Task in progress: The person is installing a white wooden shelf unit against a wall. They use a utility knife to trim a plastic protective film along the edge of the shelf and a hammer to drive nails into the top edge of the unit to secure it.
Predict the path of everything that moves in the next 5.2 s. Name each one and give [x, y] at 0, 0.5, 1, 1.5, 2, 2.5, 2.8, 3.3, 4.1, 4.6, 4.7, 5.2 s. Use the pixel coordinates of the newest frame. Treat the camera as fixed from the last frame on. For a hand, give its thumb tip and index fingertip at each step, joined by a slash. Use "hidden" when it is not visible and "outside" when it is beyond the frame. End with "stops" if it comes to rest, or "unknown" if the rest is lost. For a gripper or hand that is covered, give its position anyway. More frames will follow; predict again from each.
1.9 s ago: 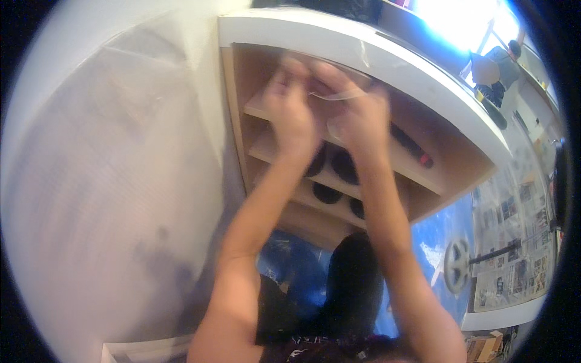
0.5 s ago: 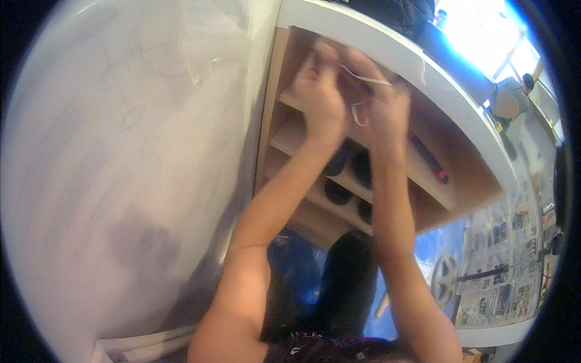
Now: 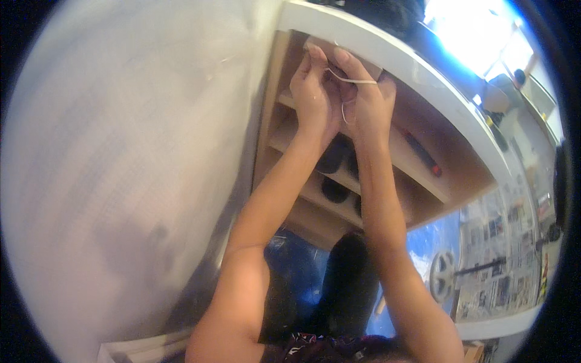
small wooden hand plane: [344, 62] [430, 122] [445, 137] [424, 120] [418, 112] [407, 107] [395, 96] [403, 96] [429, 182] [426, 204] [414, 214] [322, 227]
left hand: [318, 49]/[333, 48] [421, 107]/[423, 103] [432, 121]/[425, 113] [397, 102]/[400, 99] [393, 96]/[392, 92] [385, 89]/[387, 86] [375, 82]/[378, 76] [381, 82]/[382, 75] [400, 83]/[412, 83] [406, 81]/[407, 84] [407, 82]/[404, 83] [391, 75]/[382, 63]
right hand: [347, 54]/[346, 49] [439, 115]/[434, 102] [452, 134]/[446, 120] [428, 115]/[416, 101] [420, 106]/[413, 94] [411, 98]/[404, 95] [401, 88]/[392, 86] [406, 90]/[399, 84] [432, 180]/[436, 165] [428, 220]/[433, 195] [415, 230]/[422, 203] [319, 242]/[330, 217]

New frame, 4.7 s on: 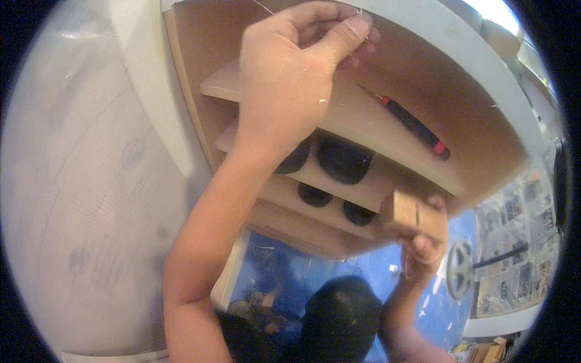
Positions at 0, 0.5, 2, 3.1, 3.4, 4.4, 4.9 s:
small wooden hand plane: [416, 217] [298, 240] [348, 49] [322, 51] [302, 132] [238, 42] [220, 40]
left hand: [361, 14]/[362, 23] outside [296, 23]/[313, 32] [255, 34]/[276, 39] [318, 188]/[267, 120] [189, 26]/[220, 9] [177, 23]/[192, 31]
right hand: [418, 242]/[427, 198] [295, 260]/[310, 226] [371, 48]/[346, 47] [345, 56]/[318, 55] [333, 154]/[322, 97] [514, 124]/[516, 105] [501, 116]/[506, 109]

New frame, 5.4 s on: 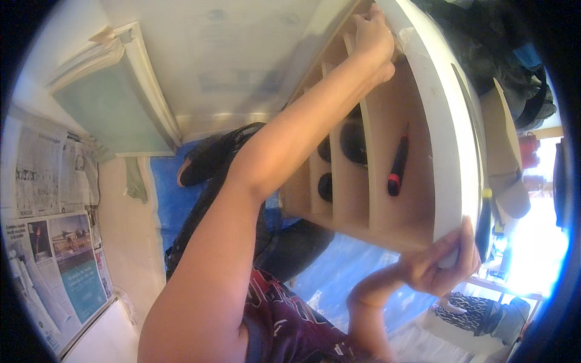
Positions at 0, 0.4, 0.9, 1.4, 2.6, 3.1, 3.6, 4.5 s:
small wooden hand plane: [389, 38] [390, 41] [394, 50] [399, 61] [402, 77] [406, 84] [409, 88] [411, 99]
left hand: [382, 17]/[385, 26] [375, 9]/[386, 20] [378, 10]/[390, 25] [381, 15]/[397, 39] [388, 36]/[401, 48] [395, 35]/[393, 41] [398, 38]/[388, 43] [387, 55]/[400, 64]
right hand: [458, 232]/[468, 226] [460, 222]/[467, 216] [459, 226]/[465, 222] [459, 232]/[467, 228] [460, 223]/[467, 220] [456, 220]/[464, 217] [457, 222]/[465, 219] [458, 216]/[465, 213]

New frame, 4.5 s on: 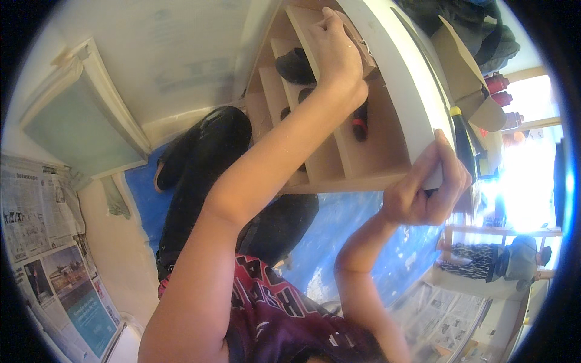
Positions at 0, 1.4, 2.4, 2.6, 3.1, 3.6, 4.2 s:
small wooden hand plane: [358, 49] [367, 64] [375, 100] [371, 93] [363, 83] [356, 75] [365, 91]
left hand: [324, 12]/[341, 20] [339, 31]/[360, 39] [354, 43]/[364, 55] [350, 42]/[366, 53] [343, 38]/[360, 44] [339, 32]/[357, 42] [345, 45]/[362, 51]
right hand: [433, 145]/[439, 137] [432, 141]/[441, 134] [433, 167]/[439, 164] [430, 162]/[446, 154] [428, 151]/[429, 124] stops

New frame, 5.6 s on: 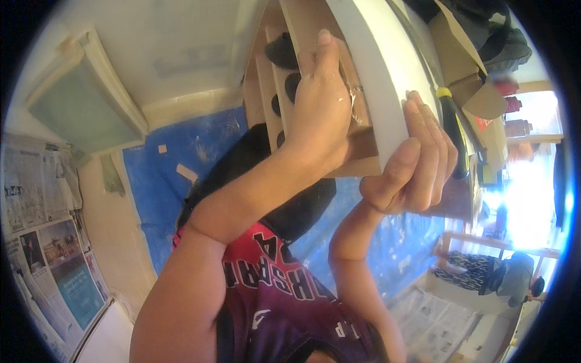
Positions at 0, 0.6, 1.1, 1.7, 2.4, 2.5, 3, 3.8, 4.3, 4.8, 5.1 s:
small wooden hand plane: [353, 93] [359, 113] [351, 83] [244, 57] [265, 8] [262, 14] [254, 61] [362, 207] [302, 216] [313, 211] [268, 213]
left hand: [322, 32]/[354, 42] [327, 46]/[355, 59] [320, 32]/[347, 39] [210, 28]/[243, 28] outside [264, 1]/[278, 3] [267, 59]/[289, 52] [264, 31]/[333, 39] [302, 8]/[361, 64] [313, 5]/[368, 69] outside
right hand: [408, 132]/[408, 99] [411, 135]/[411, 98] [412, 135]/[411, 100] [425, 161]/[425, 118] [448, 226]/[460, 187] [455, 244]/[465, 197] [455, 211]/[458, 177] [320, 229]/[413, 231] [286, 240]/[331, 213] [329, 226]/[337, 199] [285, 222]/[297, 190]

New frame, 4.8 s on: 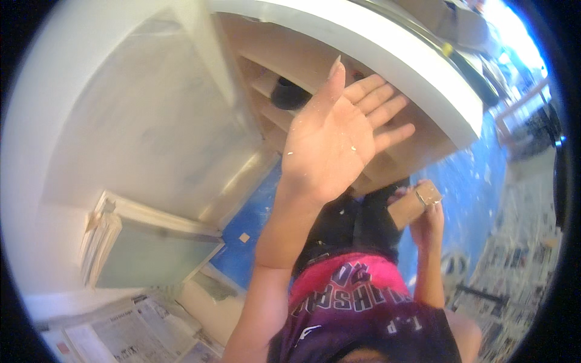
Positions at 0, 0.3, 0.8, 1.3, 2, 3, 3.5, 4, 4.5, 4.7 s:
small wooden hand plane: [414, 204] [385, 230] [345, 217] [319, 180] [323, 63] [310, 48] stops
metal file with black and yellow handle: [425, 34] [425, 34] [425, 34] [425, 34] [425, 34] [425, 34] [384, 99] [345, 154] [340, 162] [333, 152]
left hand: [324, 60]/[382, 73] [247, 7]/[264, 2] [215, 16]/[219, 8] [214, 20]/[227, 12] [216, 20]/[258, 13] [208, 22]/[245, 16] [208, 24]/[240, 13] [226, 16]/[261, 13] [256, 76]/[258, 75] [255, 66]/[257, 46]
right hand: [429, 204]/[418, 178] [399, 226]/[386, 195] [345, 204]/[326, 191] [336, 170]/[318, 151] [327, 76]/[333, 55] [448, 44]/[452, 22] [499, 103]/[500, 78] [349, 197]/[335, 203] [344, 194]/[331, 198] [334, 182]/[328, 172]

